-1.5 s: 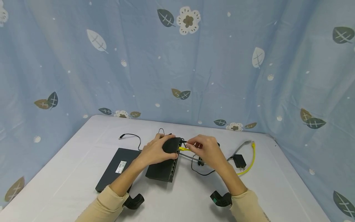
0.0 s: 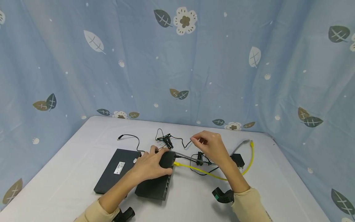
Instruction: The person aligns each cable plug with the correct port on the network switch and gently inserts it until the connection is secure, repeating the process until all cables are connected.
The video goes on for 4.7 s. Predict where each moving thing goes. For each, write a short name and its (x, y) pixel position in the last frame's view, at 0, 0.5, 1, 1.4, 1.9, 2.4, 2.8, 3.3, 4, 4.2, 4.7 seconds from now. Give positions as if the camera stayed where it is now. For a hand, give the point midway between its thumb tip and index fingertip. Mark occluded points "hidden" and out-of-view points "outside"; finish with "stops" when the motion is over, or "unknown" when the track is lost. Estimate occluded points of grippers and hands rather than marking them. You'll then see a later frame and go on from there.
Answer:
left hand: (169, 161) (169, 165) (169, 167) (170, 168) (170, 169) (171, 169) (169, 167) (166, 161) (148, 146) (139, 151) (132, 156)
right hand: (190, 141) (190, 141) (193, 140) (196, 138) (200, 137) stops

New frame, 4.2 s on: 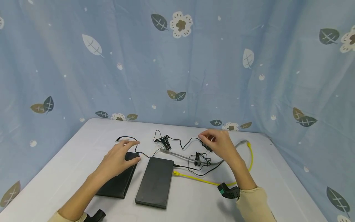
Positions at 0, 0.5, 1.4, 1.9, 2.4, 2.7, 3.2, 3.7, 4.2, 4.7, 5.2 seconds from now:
black network switch with white label underneath: (119, 178) (119, 178) (117, 177) (117, 177) (117, 176) (118, 175) (116, 174) (111, 173) stops
left hand: (137, 152) (130, 158) (127, 162) (127, 163) (127, 162) (128, 161) (126, 160) (120, 158) (116, 157) (115, 152) (115, 148)
right hand: (199, 138) (199, 138) (198, 139) (194, 141) (190, 142) (190, 141) (187, 140) (180, 141) (175, 141) (168, 144) (160, 147)

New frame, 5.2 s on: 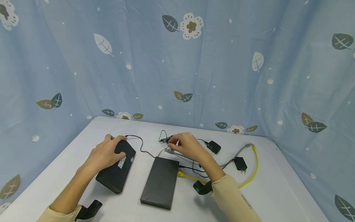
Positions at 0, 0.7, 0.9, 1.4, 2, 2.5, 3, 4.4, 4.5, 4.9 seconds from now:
black power adapter with bundled cord: (167, 139) (167, 139) (167, 139) (167, 139) (167, 139) (170, 140) (171, 140) (172, 145) stops
left hand: (122, 147) (125, 147) (125, 146) (127, 146) (126, 146) (132, 147) (131, 146) (127, 144) (127, 145) (132, 145)
right hand: (167, 147) (156, 151) (152, 152) (147, 152) (141, 155) (147, 152) (150, 156) (165, 133) (167, 132) (174, 137)

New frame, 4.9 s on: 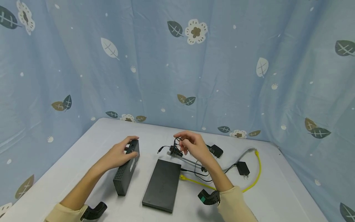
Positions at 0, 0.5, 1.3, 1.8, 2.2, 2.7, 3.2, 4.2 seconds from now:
black network switch with white label underneath: (126, 168) (129, 169) (135, 170) (135, 170) (130, 170) (127, 169) (123, 170) (127, 174)
left hand: (135, 146) (139, 146) (145, 151) (146, 150) (144, 152) (140, 149) (137, 149) (140, 159)
right hand: (177, 139) (181, 160) (182, 177) (180, 179) (166, 168) (159, 174) (171, 156) (182, 146)

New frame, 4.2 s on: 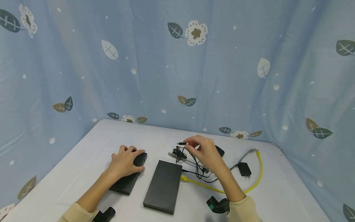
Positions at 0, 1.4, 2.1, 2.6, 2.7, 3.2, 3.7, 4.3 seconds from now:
black power adapter with bundled cord: (179, 153) (179, 154) (180, 154) (179, 158) stops
right hand: (183, 146) (181, 142) (170, 144) (166, 151) (166, 151) (165, 152) stops

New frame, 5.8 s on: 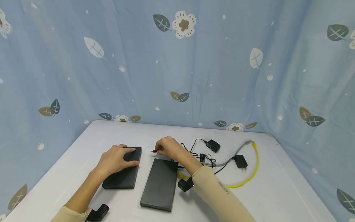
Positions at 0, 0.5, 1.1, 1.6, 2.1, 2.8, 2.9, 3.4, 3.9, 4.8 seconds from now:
right hand: (154, 153) (154, 153) (150, 153) (148, 152) (148, 152) (147, 155) stops

